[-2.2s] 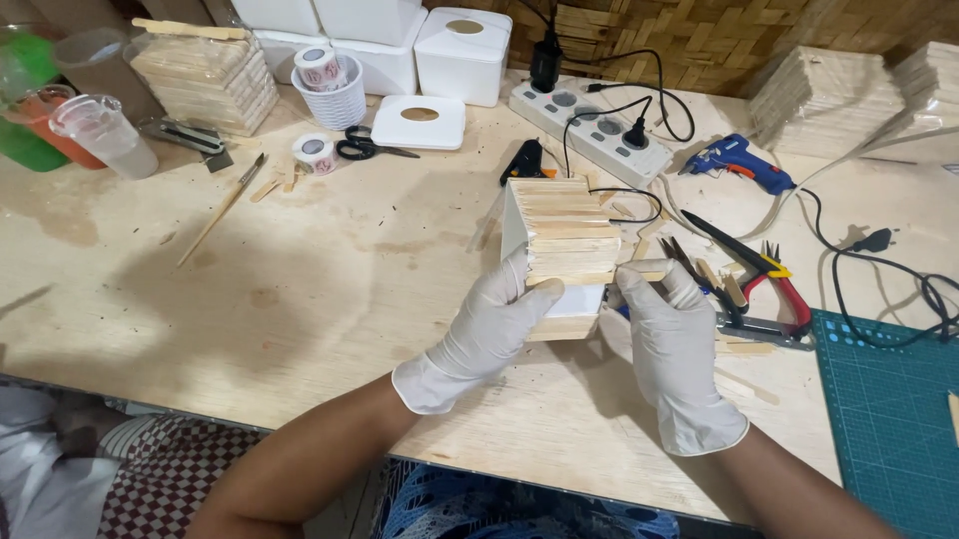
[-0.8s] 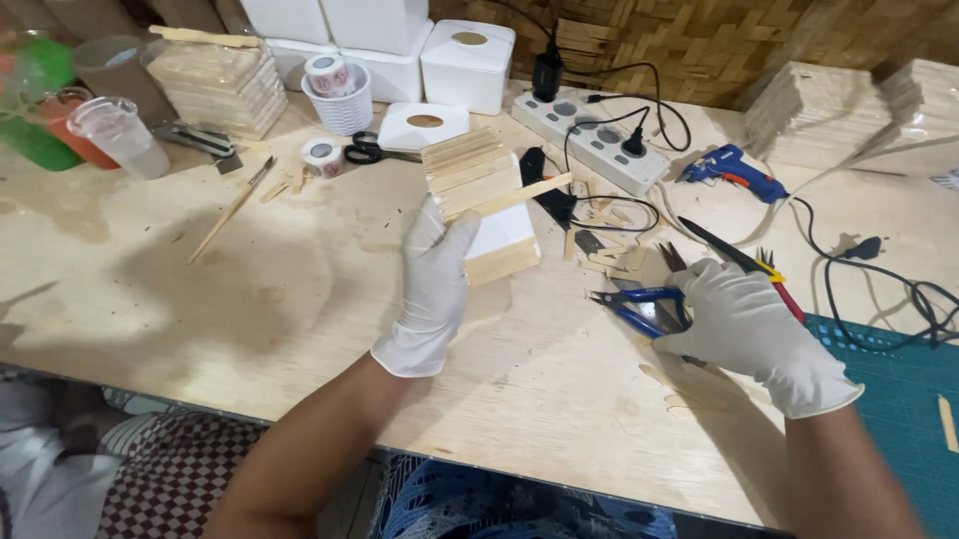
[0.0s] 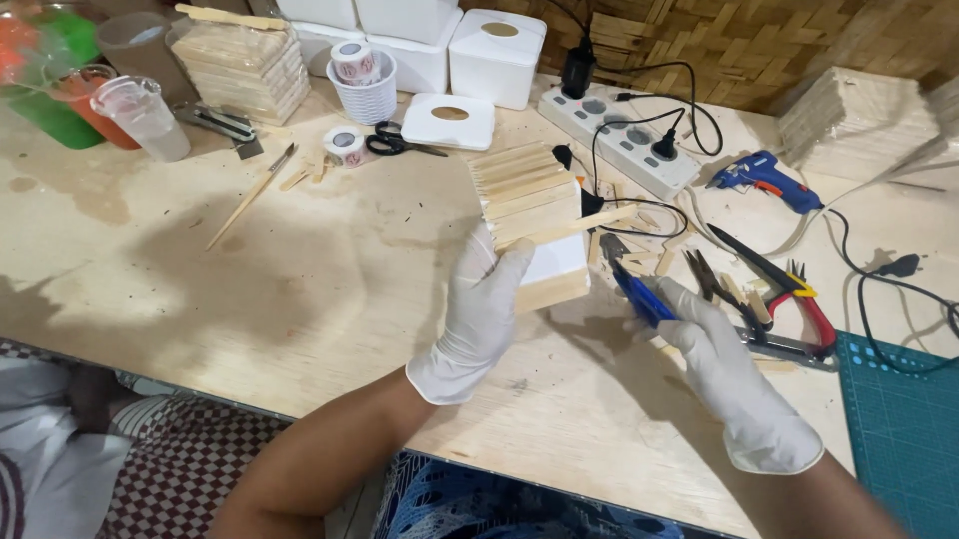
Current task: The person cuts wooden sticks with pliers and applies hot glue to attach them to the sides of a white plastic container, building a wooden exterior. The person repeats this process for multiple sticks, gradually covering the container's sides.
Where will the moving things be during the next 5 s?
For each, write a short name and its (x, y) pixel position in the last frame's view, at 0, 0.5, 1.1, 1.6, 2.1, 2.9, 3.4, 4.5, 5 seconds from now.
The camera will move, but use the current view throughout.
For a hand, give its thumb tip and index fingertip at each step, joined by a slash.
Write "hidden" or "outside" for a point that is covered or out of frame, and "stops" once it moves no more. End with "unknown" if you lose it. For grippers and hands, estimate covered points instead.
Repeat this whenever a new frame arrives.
white plastic container clad with wooden sticks: (532, 226) (543, 234) (549, 238) (549, 238) (550, 241) (549, 234) (445, 214) (478, 233) (478, 233)
flat wooden craft stick: (569, 228) (586, 248) (594, 253) (594, 254) (594, 256) (604, 243) (643, 230) (614, 262) (622, 273)
blue-handled cutting pliers: (635, 290) (613, 272) (622, 273) (624, 279) (630, 279) (669, 285) (784, 317) (675, 287) (657, 279)
left hand: (526, 241)/(514, 197) (545, 265)/(533, 217) (553, 268)/(539, 215) (554, 268)/(537, 218) (552, 264)/(540, 218) (567, 245)/(539, 189) (523, 279)/(536, 216) (605, 269)/(604, 272) (609, 279)/(610, 285)
right hand: (653, 320)/(630, 286) (650, 309)/(621, 298) (636, 306)/(613, 293) (630, 307)/(621, 294) (631, 307)/(620, 303) (644, 295)/(629, 302) (684, 292)/(659, 299) (646, 308)/(630, 301) (641, 309)/(623, 302)

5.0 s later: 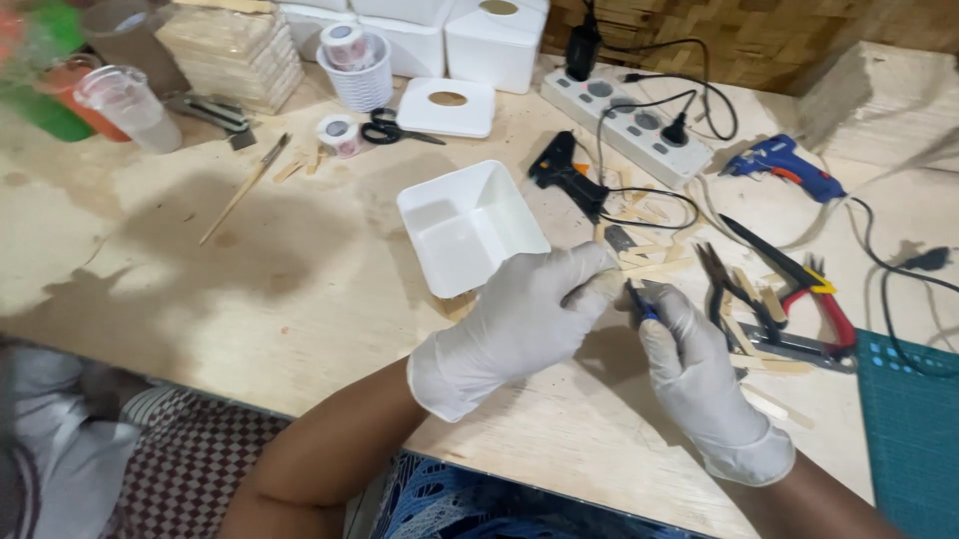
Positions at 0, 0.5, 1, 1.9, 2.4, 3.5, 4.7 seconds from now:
flat wooden craft stick: (622, 274) (640, 266) (624, 275) (619, 267) (618, 276) (625, 272) (648, 296)
blue-handled cutting pliers: (641, 307) (652, 295) (641, 301) (645, 308) (649, 311) (657, 304) (752, 274)
left hand: (607, 282)/(608, 287) (618, 272)/(587, 296) (595, 287)/(611, 267) (589, 276)/(602, 267) (586, 279)/(600, 269) (595, 286)/(603, 278) (621, 311)/(634, 303)
right hand: (642, 312)/(625, 302) (658, 305)/(643, 314) (644, 304)/(622, 306) (632, 311)/(634, 293) (635, 311)/(634, 295) (642, 310)/(641, 302) (706, 274)/(704, 269)

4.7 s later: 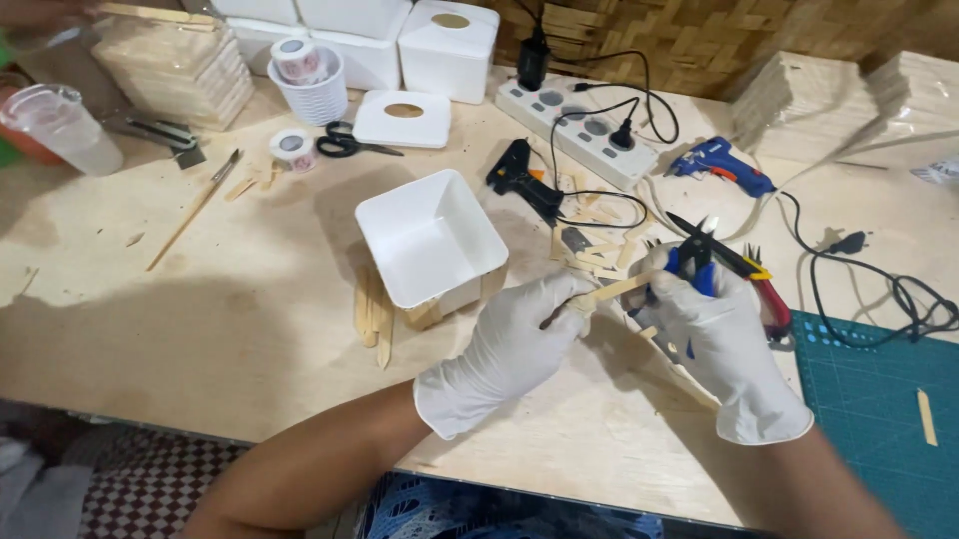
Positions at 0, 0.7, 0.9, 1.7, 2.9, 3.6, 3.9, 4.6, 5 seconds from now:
flat wooden craft stick: (602, 293) (605, 296) (621, 319) (319, 266) (355, 286) (573, 399) (568, 390) (553, 361) (564, 401)
blue-handled cutting pliers: (694, 266) (684, 263) (662, 274) (677, 277) (773, 420) (877, 470) (887, 486) (656, 396) (623, 442)
left hand: (578, 309)/(590, 302) (585, 307)/(602, 308) (593, 327)/(603, 328) (360, 283)/(328, 287) (333, 314)/(323, 327) (559, 414)/(539, 402) (654, 358)/(664, 365) (534, 395)/(571, 406) (531, 427)/(551, 452)
right hand: (654, 269)/(651, 265) (663, 264)/(639, 269) (676, 243)/(642, 261) (660, 301)/(641, 284) (744, 430)/(727, 400) (849, 475)/(828, 436) (856, 491)/(829, 454) (650, 412)/(626, 387) (627, 465)/(590, 415)

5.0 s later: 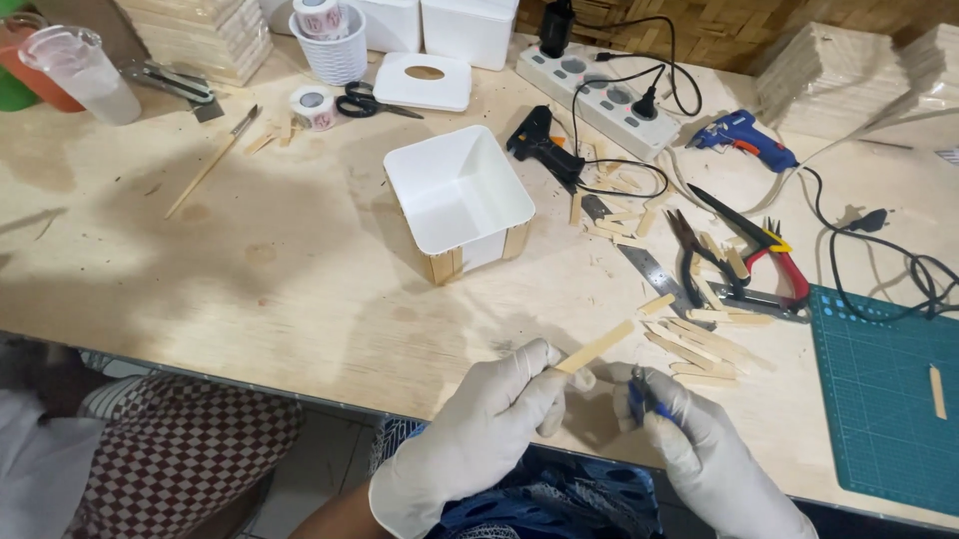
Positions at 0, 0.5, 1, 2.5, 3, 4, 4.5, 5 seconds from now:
flat wooden craft stick: (589, 352) (606, 365) (612, 369) (633, 395) (631, 391) (622, 382) (579, 343) (627, 415)
blue-handled cutting pliers: (643, 397) (623, 408) (636, 403) (652, 419) (650, 418) (649, 426) (651, 428) (731, 397)
left hand: (555, 375)/(574, 400) (571, 387)/(586, 411) (582, 390)/(604, 405) (583, 416)/(594, 424) (585, 414)/(591, 415) (579, 398)/(587, 407) (546, 371)/(566, 383) (579, 419)/(600, 415)
right hand: (649, 417)/(609, 373) (619, 424)/(595, 376) (634, 414)/(608, 368) (645, 433)/(613, 385) (636, 422)/(632, 403) (626, 436)/(625, 406) (643, 437)/(637, 389) (663, 404)/(665, 398)

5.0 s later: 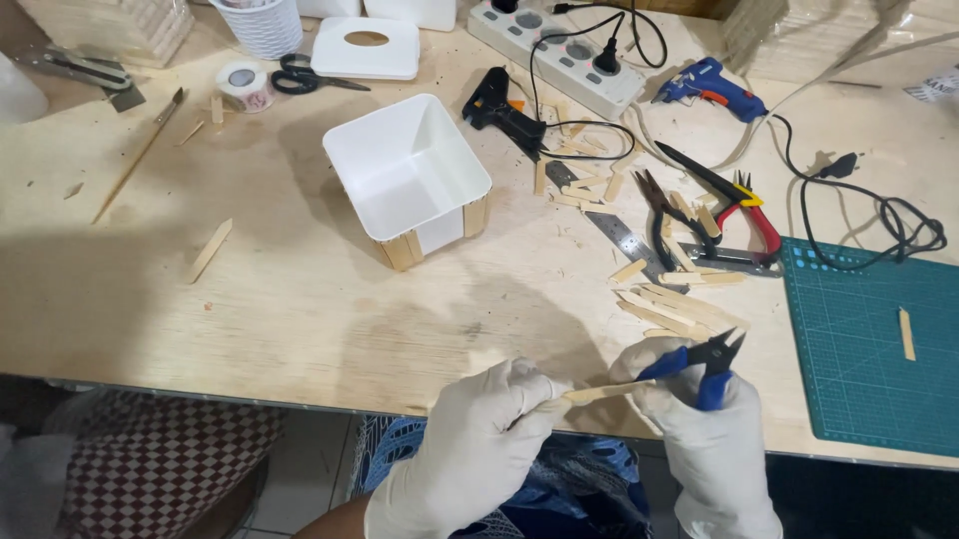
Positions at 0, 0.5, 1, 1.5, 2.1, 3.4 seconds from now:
flat wooden craft stick: (596, 392) (580, 389) (578, 375) (570, 371) (580, 386) (558, 326)
blue-handled cutting pliers: (701, 365) (669, 321) (695, 348) (667, 437) (681, 324) (677, 183)
left hand: (547, 401)/(570, 394) (525, 410)/(572, 384) (555, 379)/(555, 366) (552, 371)/(544, 384) (564, 389)/(569, 376) (536, 340)/(563, 311)
right hand: (632, 378)/(635, 371) (608, 355)/(610, 358) (597, 358)/(615, 354) (580, 376)/(612, 390) (603, 362)/(616, 346) (628, 204)/(648, 184)

